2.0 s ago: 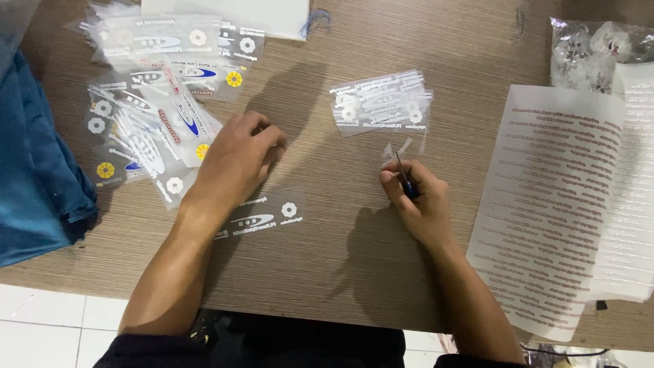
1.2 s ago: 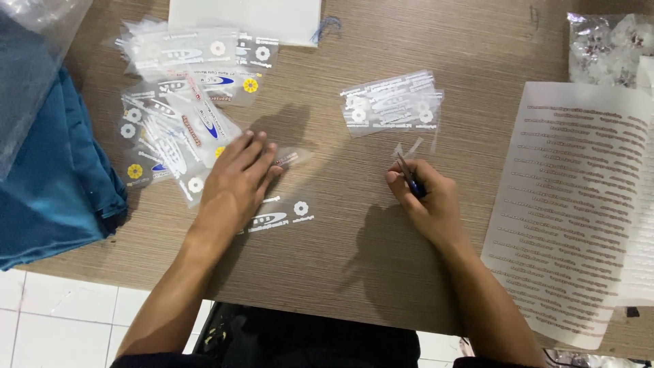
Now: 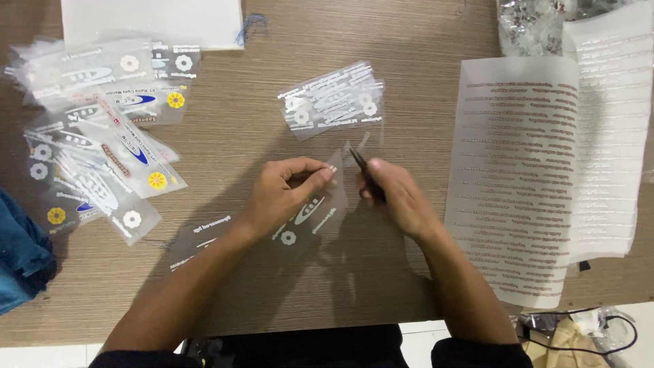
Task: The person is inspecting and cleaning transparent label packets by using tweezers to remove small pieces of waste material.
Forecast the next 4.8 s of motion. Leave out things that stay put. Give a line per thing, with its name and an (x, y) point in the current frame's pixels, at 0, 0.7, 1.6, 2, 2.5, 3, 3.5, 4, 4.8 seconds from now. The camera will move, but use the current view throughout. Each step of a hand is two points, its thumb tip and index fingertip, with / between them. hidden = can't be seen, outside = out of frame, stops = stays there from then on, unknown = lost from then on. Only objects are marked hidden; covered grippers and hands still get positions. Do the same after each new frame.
small dark thread snips: (368, 175) (348, 177) (344, 177) (343, 177) (344, 172) (396, 165) (408, 156) (380, 170) (378, 188)
transparent printed logo label: (309, 208) (305, 208) (305, 211) (305, 213) (306, 212) (333, 177) (342, 130) (270, 131) (319, 217)
left hand: (335, 174)/(336, 170) (325, 174)/(331, 171) (328, 180)/(336, 177) (328, 182)/(335, 180) (328, 178)/(335, 176) (330, 202)/(332, 197) (317, 178)/(322, 168) (314, 168)/(306, 150) (330, 203)/(346, 172)
right hand: (370, 160)/(357, 185) (351, 173)/(352, 203) (348, 176)/(350, 205) (346, 177)/(350, 205) (348, 172)/(348, 201) (365, 164)/(367, 166) (413, 139)/(395, 148) (358, 179)/(358, 179) (366, 209)/(358, 208)

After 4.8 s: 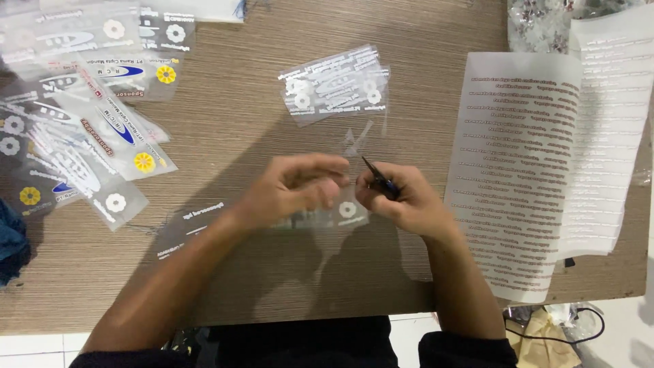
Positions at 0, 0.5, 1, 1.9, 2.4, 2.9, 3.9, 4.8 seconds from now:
small dark thread snips: (380, 179) (363, 165) (355, 175) (355, 177) (354, 177) (368, 161) (415, 114) hidden
transparent printed logo label: (319, 208) (324, 216) (321, 216) (321, 216) (322, 217) (321, 217) (332, 103) (327, 102)
left hand: (332, 193)/(348, 161) (330, 172)/(335, 175) (331, 177)/(337, 183) (331, 179)/(338, 187) (334, 179)/(340, 183) (336, 179)/(341, 182) (273, 130)/(259, 85) (277, 135)/(282, 108)
right hand: (367, 200)/(359, 199) (370, 165)/(358, 186) (360, 173)/(362, 197) (354, 172)/(369, 204) (357, 173)/(363, 202) (372, 160)/(368, 187) (401, 112)/(392, 109) (295, 222)/(303, 221)

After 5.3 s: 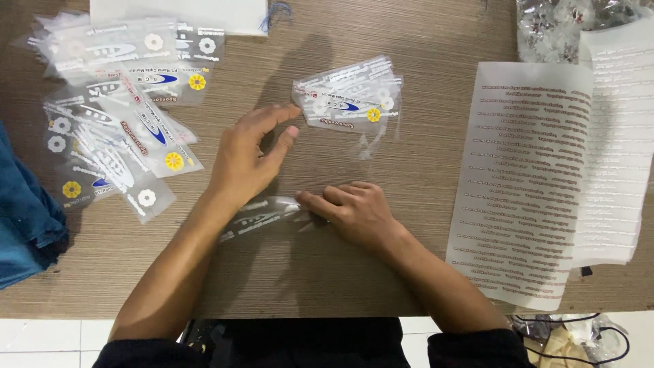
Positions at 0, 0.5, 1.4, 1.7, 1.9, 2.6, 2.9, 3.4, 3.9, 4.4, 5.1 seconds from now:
small dark thread snips: hidden (375, 179) (359, 167) (357, 168) (356, 170) (355, 168) (355, 168) (355, 169) (353, 169) (357, 161) (375, 152)
transparent label with white print: (261, 215) (294, 198) (321, 197) (323, 198) (325, 198) (327, 198) (327, 199) (330, 200) (331, 203) (332, 201) (339, 184)
left hand: (295, 129)/(299, 113) (319, 169)/(325, 163) (338, 163)/(343, 167) (341, 166)/(345, 171) (343, 167)/(346, 172) (342, 166)/(346, 173) (342, 164)/(346, 172) (344, 165)/(347, 172) (343, 169)/(346, 176) (344, 166)/(346, 169) (337, 154)/(340, 154)
right hand: (309, 208)/(298, 197) (340, 186)/(340, 173) (366, 158)/(365, 192) (363, 160)/(363, 194) (361, 161)/(363, 194) (361, 162)/(363, 194) (359, 162)/(359, 192) (360, 165)/(361, 196) (358, 164)/(367, 197) (361, 162)/(364, 192) (379, 152)/(372, 177)

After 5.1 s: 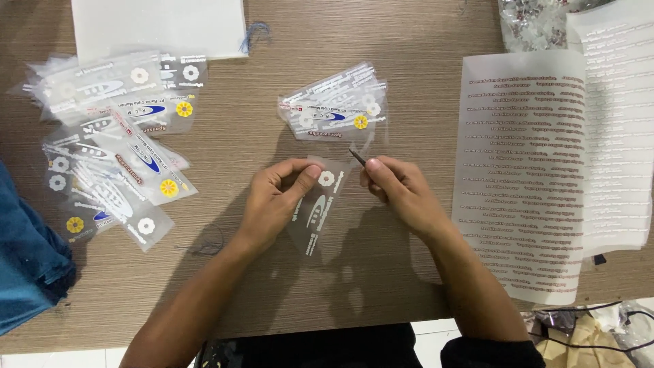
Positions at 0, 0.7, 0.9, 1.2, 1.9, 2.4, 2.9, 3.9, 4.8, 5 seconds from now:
small dark thread snips: (363, 162) (362, 173) (363, 174) (362, 175) (359, 177) (358, 179) (356, 178) (359, 178) (370, 161) (381, 169)
left hand: (323, 168)/(328, 167) (323, 167)/(328, 167) (324, 169)/(329, 168) (325, 170)/(330, 168) (329, 176)/(331, 169) stops
right hand: (366, 162)/(362, 187) (367, 174)/(373, 199) (368, 173)/(372, 198) (365, 174)/(374, 200) (366, 176)/(370, 199) (365, 179)/(368, 199) (365, 179)/(369, 199) (366, 179)/(372, 201) (374, 162)/(377, 190) (362, 174)/(368, 182)

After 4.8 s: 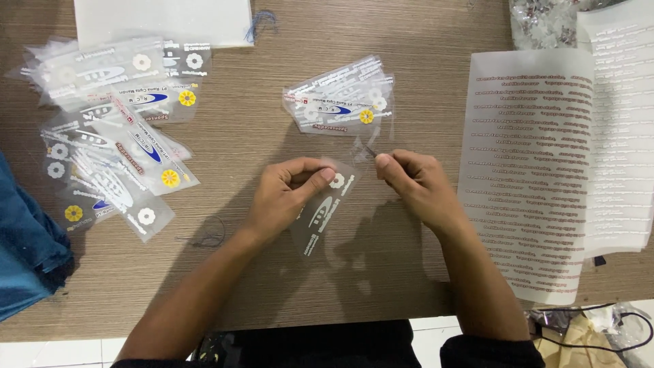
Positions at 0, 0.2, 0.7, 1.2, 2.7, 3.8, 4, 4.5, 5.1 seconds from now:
small dark thread snips: (375, 155) (387, 164) (367, 160) (362, 172) (356, 178) (374, 183) (387, 170) (386, 205) (391, 151)
transparent label with white print: (322, 206) (323, 204) (324, 204) (325, 218) (324, 219) (312, 159) (319, 157) (328, 212) (328, 199)
left hand: (334, 171)/(338, 164) (335, 168)/(337, 161) (330, 168)/(332, 163) (344, 186)/(348, 181) (346, 184)/(348, 176) (313, 150)/(295, 139) (295, 143)/(283, 134) (296, 156)/(310, 149) (344, 188)/(343, 184)
right hand: (379, 157)/(382, 185) (367, 168)/(373, 177) (377, 159)/(366, 175) (368, 170)/(369, 196) (362, 173)/(371, 204) (353, 201)/(354, 201) (363, 182)/(364, 183) (368, 225)/(379, 227) (398, 149)/(386, 174)

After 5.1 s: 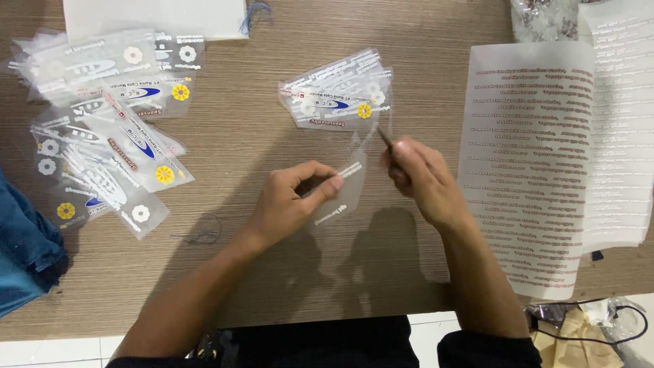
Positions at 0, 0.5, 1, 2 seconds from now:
small dark thread snips: (389, 145) (366, 160) (364, 159) (361, 157)
right hand: (396, 143)/(384, 169) (375, 157)/(368, 186) (372, 157)/(370, 190) (369, 159)/(370, 190)

